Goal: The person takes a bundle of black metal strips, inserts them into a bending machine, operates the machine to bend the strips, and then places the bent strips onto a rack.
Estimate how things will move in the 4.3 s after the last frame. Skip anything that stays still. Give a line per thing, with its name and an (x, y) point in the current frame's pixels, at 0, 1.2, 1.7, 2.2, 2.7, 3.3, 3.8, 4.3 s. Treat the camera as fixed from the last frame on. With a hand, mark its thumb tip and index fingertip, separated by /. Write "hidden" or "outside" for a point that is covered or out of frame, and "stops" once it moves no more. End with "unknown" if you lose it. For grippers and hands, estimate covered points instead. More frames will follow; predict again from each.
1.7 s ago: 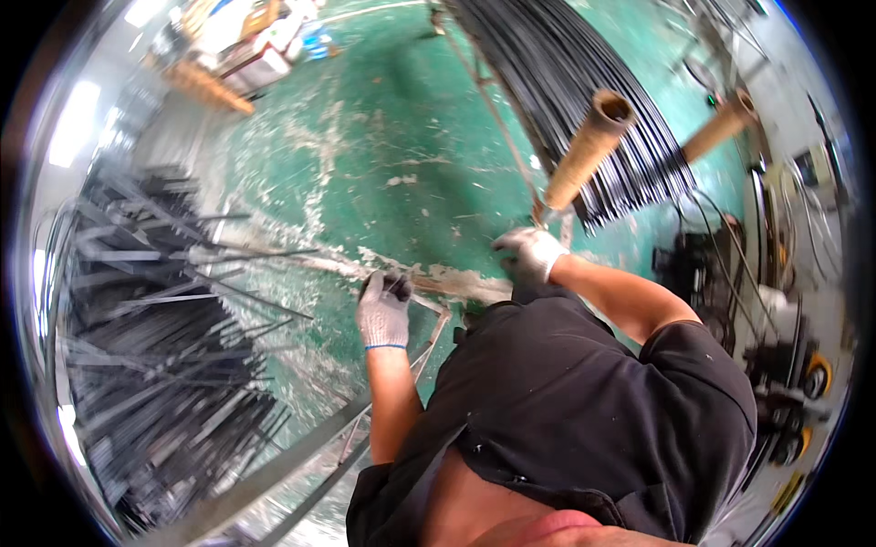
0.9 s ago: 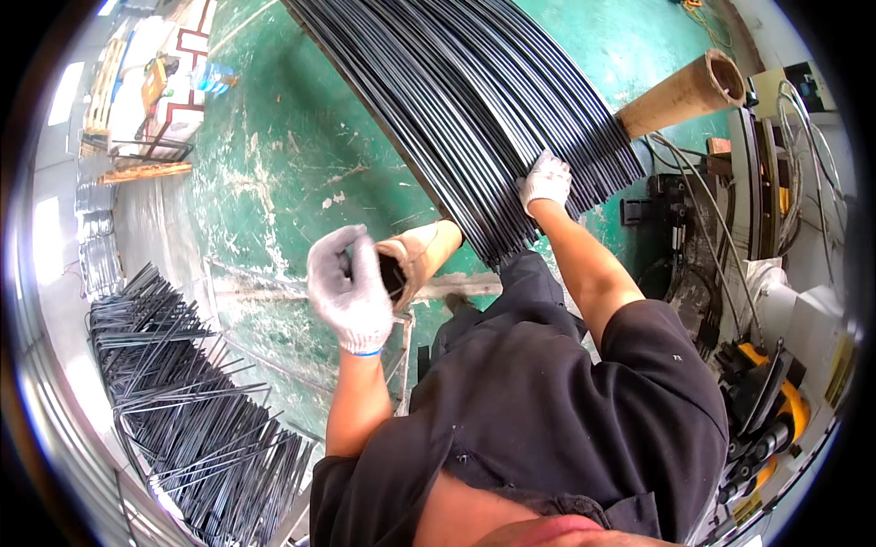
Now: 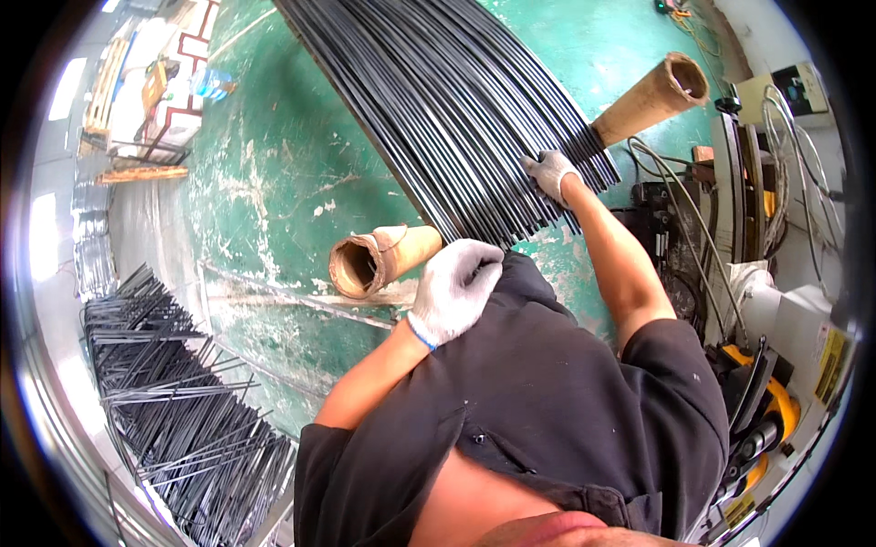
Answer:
bundle of black metal strips: (500, 116) (650, 452) (716, 471) (756, 430) (761, 402) (767, 417) (777, 411) (796, 391)
left hand: (493, 269)/(495, 259) (658, 339)/(664, 330) (748, 388)/(756, 378) (800, 237)/(799, 245) (786, 296)/(783, 307) (787, 283)/(784, 293) (788, 271)/(785, 282) (788, 256)/(788, 273)
right hand: (519, 164)/(531, 167) (611, 453)/(617, 442) (669, 465)/(673, 462) (700, 470)/(699, 465) (720, 415)/(721, 414) (726, 430)/(721, 418) (684, 435)/(679, 426) (682, 411)/(678, 404)

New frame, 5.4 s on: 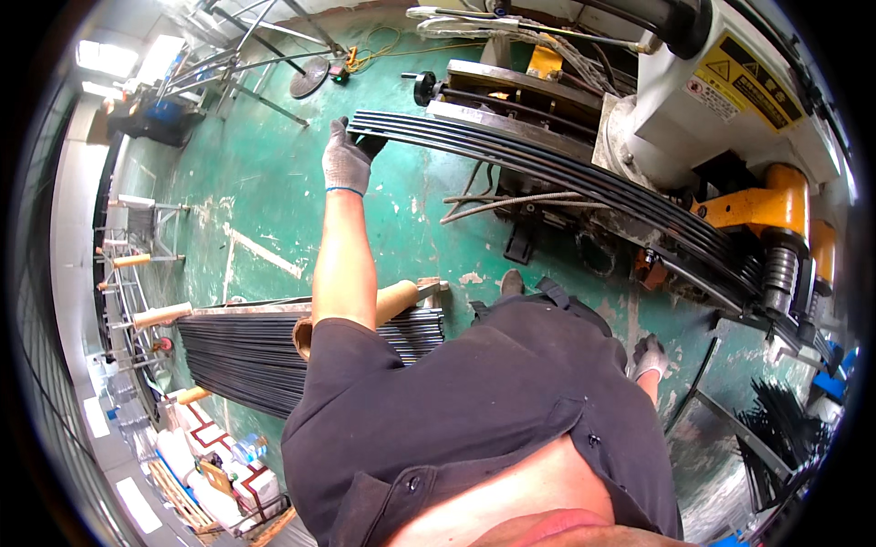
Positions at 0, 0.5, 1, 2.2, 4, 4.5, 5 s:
bundle of black metal strips: (589, 178) (660, 219) (736, 251) (736, 251) (788, 297) stops
left hand: (330, 124)/(354, 116) (321, 126)/(347, 114) (588, 255)/(595, 242) (612, 233)/(621, 230) unknown
right hand: (652, 334)/(648, 336) (654, 341)/(650, 344) (685, 336)/(682, 342) (731, 327)/(731, 317) (758, 236)/(736, 221) (759, 239)/(739, 223) (759, 239)/(742, 225)

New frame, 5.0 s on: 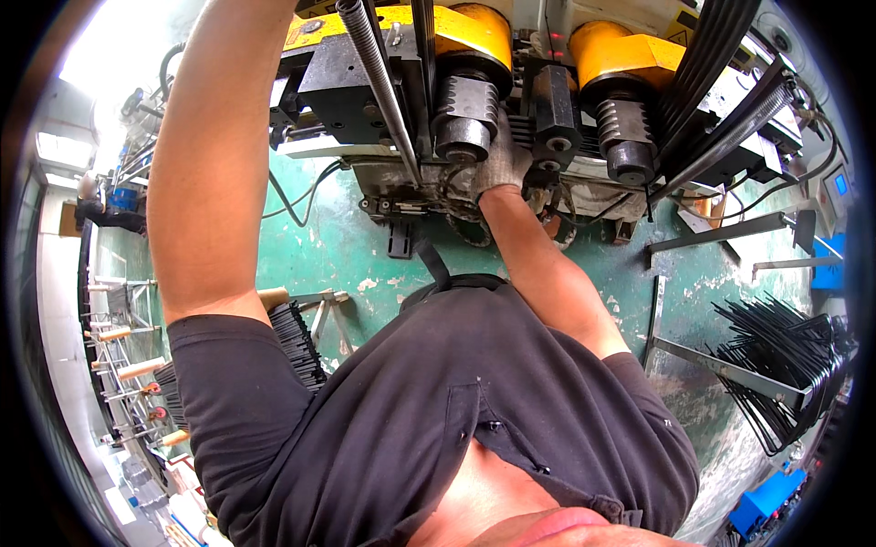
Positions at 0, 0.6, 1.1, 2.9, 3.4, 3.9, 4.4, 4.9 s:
bundle of black metal strips: (520, 133) (518, 139) (521, 145) (281, 512) outside outside outside outside
left hand: outside outside outside outside outside outside outside (285, 515)/(285, 511)
right hand: (506, 112)/(492, 114) (496, 122)/(492, 119) (495, 124)/(488, 125) (269, 381)/(272, 371) (212, 544)/(208, 530) unknown

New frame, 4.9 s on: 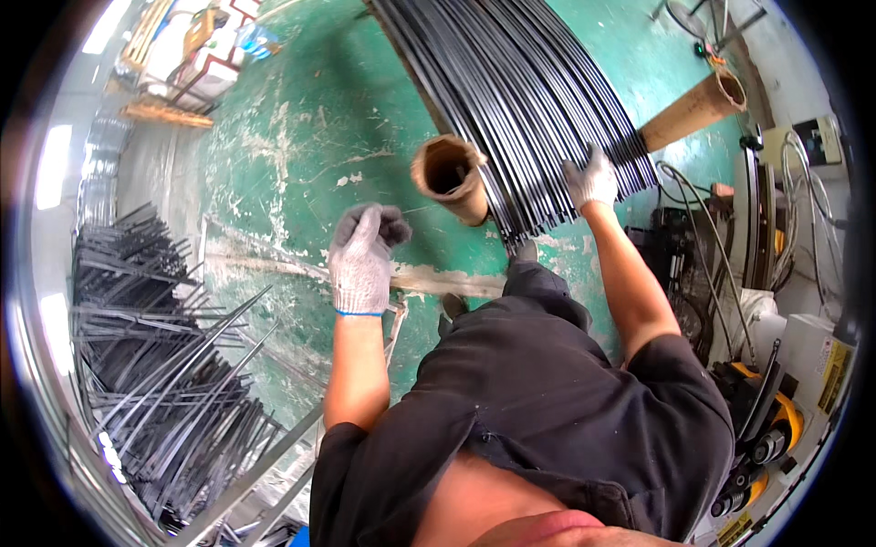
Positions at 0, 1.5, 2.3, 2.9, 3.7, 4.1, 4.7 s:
bundle of black metal strips: hidden hidden (546, 124) (543, 252) (673, 301) (705, 339) (721, 359)
left hand: (369, 215)/(376, 212) (448, 156)/(444, 149) (556, 210)/(554, 210) (583, 225)/(586, 231) (770, 383)/(770, 379) (815, 267)/(812, 272) (798, 306)/(797, 314)
right hand: (566, 162)/(589, 148) (567, 165)/(579, 158) (595, 206)/(607, 213) (590, 439)/(592, 441) (668, 456)/(670, 453) (691, 488)/(691, 478) (717, 436)/(719, 436)

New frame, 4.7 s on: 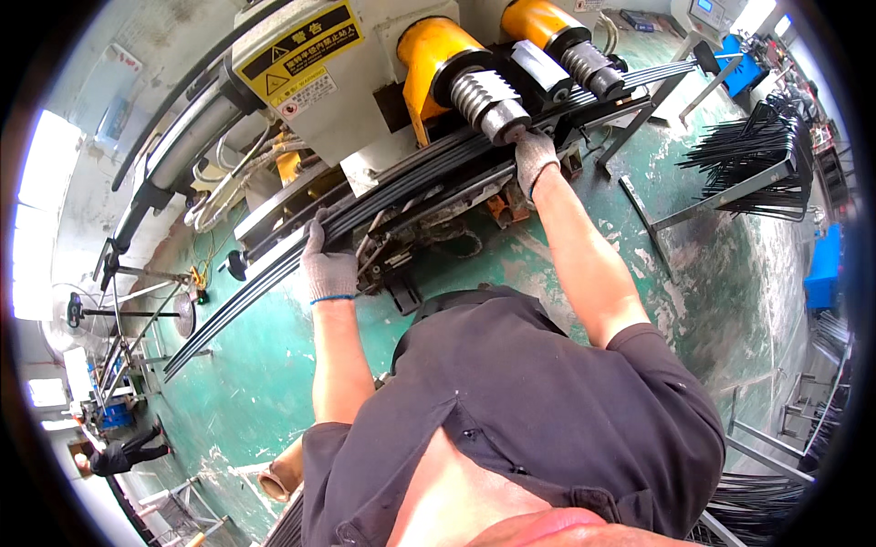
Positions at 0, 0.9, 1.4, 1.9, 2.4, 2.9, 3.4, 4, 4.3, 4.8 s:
bundle of black metal strips: (438, 164) (439, 168) (419, 168) (328, 222) (255, 270) (307, 227) (434, 156) stops
left hand: (310, 224)/(317, 210) (300, 226)/(308, 215) (291, 236)/(305, 218) (251, 289)/(263, 264) (186, 349)/(197, 333) (184, 340)/(198, 326) (301, 303)/(303, 305) (419, 238)/(408, 230) (393, 247)/(393, 233) (304, 245)/(322, 224)
right hand: (521, 148)/(518, 139) (524, 131)/(514, 133) (531, 160)/(527, 166) (550, 199)/(545, 202) (573, 260)/(573, 270) (546, 254)/(547, 258) (554, 232)/(556, 239) (569, 216)/(571, 221) (567, 244)/(568, 250) (558, 167)/(554, 161)

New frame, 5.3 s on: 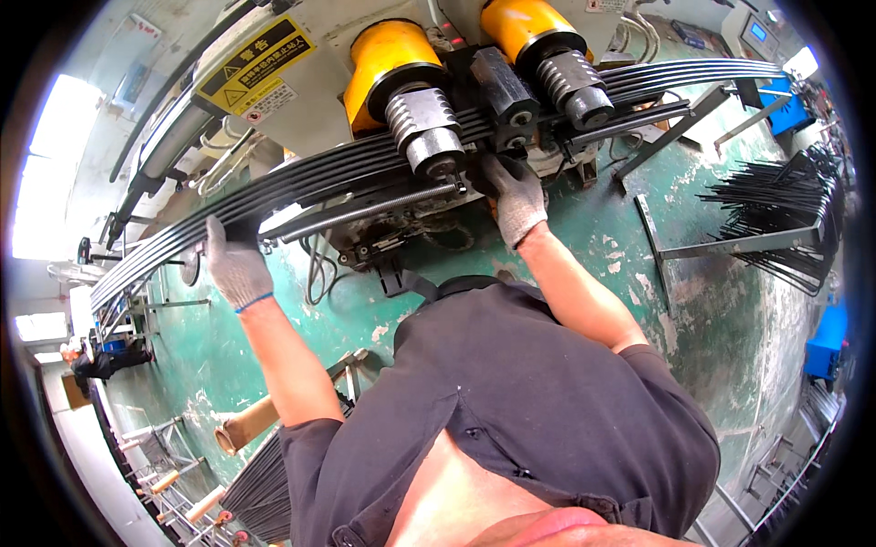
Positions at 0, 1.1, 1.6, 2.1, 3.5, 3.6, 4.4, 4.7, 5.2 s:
bundle of black metal strips: (383, 159) (465, 128) (482, 118) (482, 118) (489, 130) (489, 131) (480, 144) (564, 216) (397, 524)
right hand: (491, 159)/(483, 154) (436, 121)/(426, 121) (447, 119)/(440, 115) (440, 123)/(441, 117) (449, 130)/(444, 129) (446, 132)/(441, 129) (439, 137)/(433, 126) (501, 185)/(490, 177) (398, 365)/(394, 356)

